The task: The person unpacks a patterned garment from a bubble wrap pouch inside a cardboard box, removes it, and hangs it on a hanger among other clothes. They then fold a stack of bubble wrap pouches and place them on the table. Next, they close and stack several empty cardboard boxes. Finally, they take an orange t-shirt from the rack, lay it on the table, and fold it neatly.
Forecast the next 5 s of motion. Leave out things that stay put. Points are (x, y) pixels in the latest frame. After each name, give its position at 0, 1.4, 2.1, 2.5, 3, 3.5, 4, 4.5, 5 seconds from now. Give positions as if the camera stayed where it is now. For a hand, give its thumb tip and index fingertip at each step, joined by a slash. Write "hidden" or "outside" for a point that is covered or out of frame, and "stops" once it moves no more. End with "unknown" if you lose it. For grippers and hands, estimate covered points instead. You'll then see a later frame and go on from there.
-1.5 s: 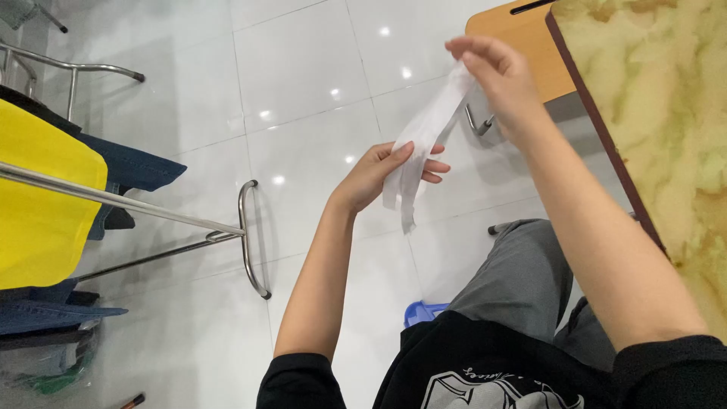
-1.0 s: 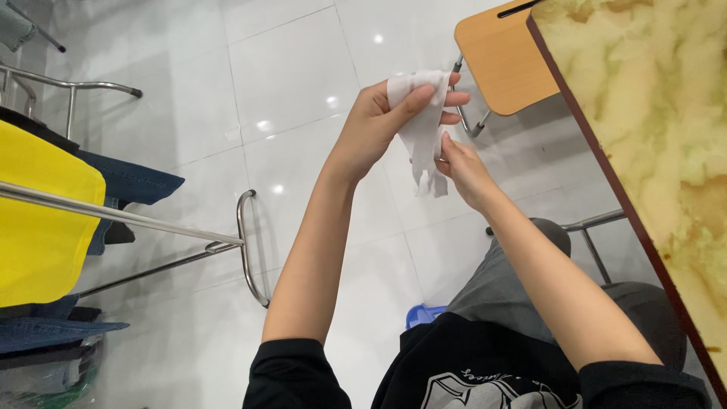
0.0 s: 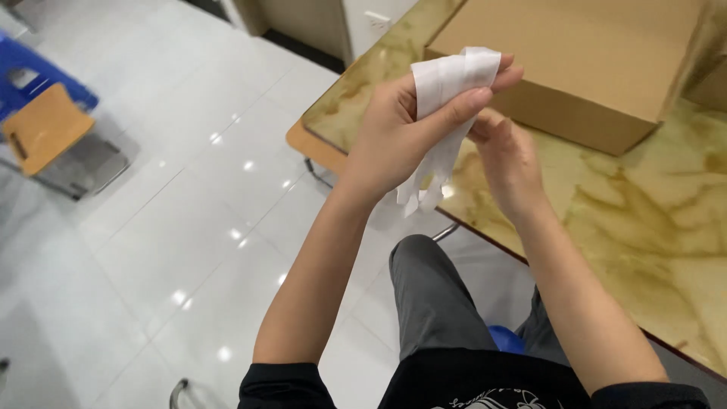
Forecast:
bunch of white ribbon strips: (445, 108) outside outside outside outside stops
brown cardboard mailer box: (574, 57) (574, 57) (574, 57) (574, 57) (574, 57) (567, 32) (563, 27) (574, 12) (561, 38)

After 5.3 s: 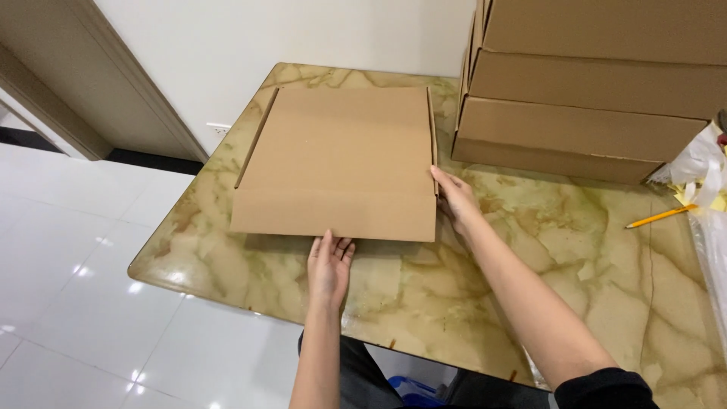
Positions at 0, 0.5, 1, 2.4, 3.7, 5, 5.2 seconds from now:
brown cardboard mailer box: (341, 159) (346, 177) (359, 189) (365, 203) (376, 236) stops
clear plastic zip pouch: hidden hidden (371, 186) (361, 197) (348, 156) (417, 151) (425, 172)
white patterned t-shirt: hidden hidden (363, 157) (363, 157) (355, 163) (461, 259) (463, 314)
left hand: (329, 232)/(330, 233) (352, 236)/(353, 235) (322, 37)/(328, 46) (306, 257)/(308, 205) (266, 153)/(248, 149) (225, 149)/(238, 129) (218, 147)/(227, 124)
right hand: (434, 167)/(439, 172) (458, 179)/(454, 177) (464, 207)/(459, 184) (476, 211)/(466, 184) (427, 147)/(426, 141) (575, 24)/outside (572, 55)/outside

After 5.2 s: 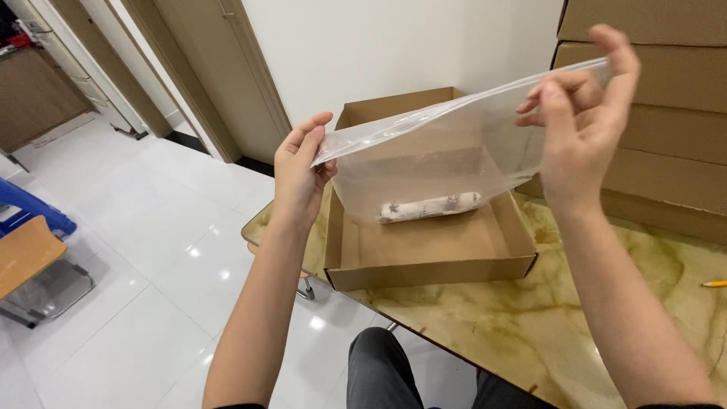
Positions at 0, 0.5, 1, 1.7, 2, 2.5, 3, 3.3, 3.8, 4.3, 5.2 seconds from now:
clear plastic zip pouch: (443, 153) (479, 158) (436, 158) (453, 228) (447, 263) (464, 318) (491, 325) (503, 311) (515, 267) (446, 196) (432, 220)
white patterned t-shirt: (429, 207) (385, 221) (407, 218) (442, 225) (436, 236) (428, 231) (425, 229) (423, 224) (434, 188) (504, 179) (614, 200)
left hand: (323, 129)/(331, 117) (332, 132)/(341, 119) (316, 136)/(319, 123) (419, 233)/(419, 213) (411, 235)/(408, 236) (410, 244)/(402, 256) (388, 221)/(384, 214) (388, 212)/(384, 214) (397, 175)/(389, 182) (313, 173)/(310, 185) (396, 190)/(393, 174)
right hand: (552, 85)/(597, 35) (371, 181)/(354, 164) (424, 157)/(423, 130) (509, 220)/(513, 223) (511, 363)/(508, 346) (422, 279)/(428, 267) (456, 232)/(443, 220) (443, 216)/(448, 214) (446, 176)/(451, 172) (534, 182)/(539, 168) (614, 221)/(631, 222)

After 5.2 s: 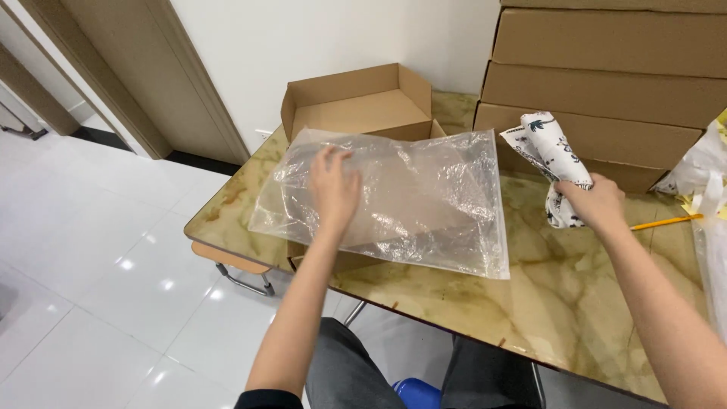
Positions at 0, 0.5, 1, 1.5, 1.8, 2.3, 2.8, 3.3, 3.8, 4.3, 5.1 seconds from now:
white patterned t-shirt: (554, 165) (646, 189) outside outside outside outside outside outside outside outside outside
left hand: (356, 170)/(351, 154) (626, 200)/(611, 182) outside outside outside outside unknown
right hand: (557, 183)/(570, 183) (654, 218)/(670, 205) outside unknown

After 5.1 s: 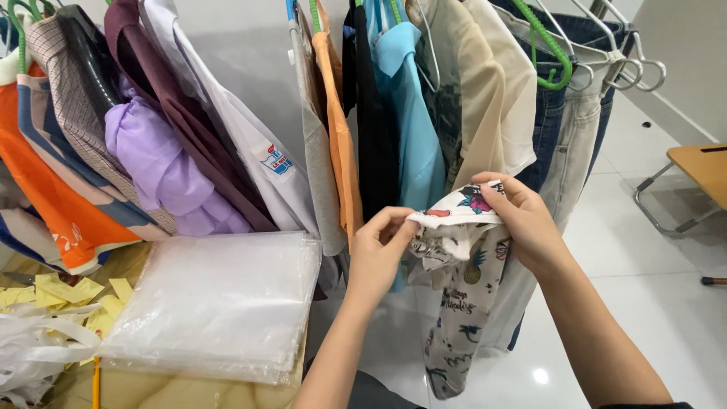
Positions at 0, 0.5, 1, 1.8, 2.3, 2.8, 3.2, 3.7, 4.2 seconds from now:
white patterned t-shirt: (460, 256) (436, 248) (401, 267) (411, 273) (408, 276) (402, 268) (400, 270) (411, 255) (402, 256)
silver wire hanger: (427, 51) (427, 51) (427, 51) (422, 4) outside (461, 124) (498, 151) (467, 160) (429, 186)
left hand: (416, 222)/(419, 215) (424, 201)/(428, 211) (392, 188)/(403, 198) (393, 200)/(396, 216) (397, 209)/(401, 220) (399, 191)/(404, 195) (393, 188)/(399, 189) (388, 190)/(393, 185) (368, 192)/(374, 189)
right hand: (484, 187)/(474, 179) (465, 214)/(456, 191) (449, 78)/(465, 27) (431, 14)/outside (428, 23)/outside (457, 110)/(464, 87) (567, 150)/(534, 138) (516, 163)/(492, 163) (481, 182)/(463, 194)

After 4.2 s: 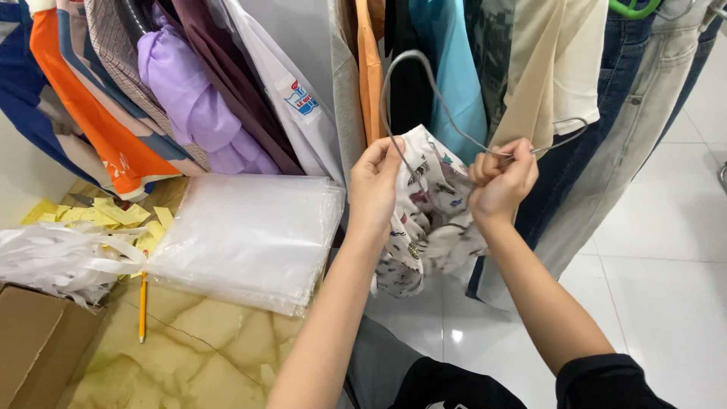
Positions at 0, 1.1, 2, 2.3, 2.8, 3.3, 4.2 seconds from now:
white patterned t-shirt: (426, 216) (393, 240) (409, 237) (442, 236) (493, 253) (461, 249) (496, 280)
silver wire hanger: (466, 142) (485, 132) (497, 172) (501, 161) (491, 177) (456, 165) (426, 152)
left hand: (396, 143)/(403, 140) (401, 167)/(409, 167) (329, 171)/(335, 167) (360, 184)/(368, 185) (415, 202)/(416, 199) (382, 175)/(385, 172) (388, 182)/(382, 164)
right hand: (528, 140)/(504, 153) (532, 116)/(515, 130) (523, 151)/(518, 173) (512, 136)/(518, 171) (479, 161)/(486, 175) (580, 219)/(610, 236) (580, 230)/(550, 237)

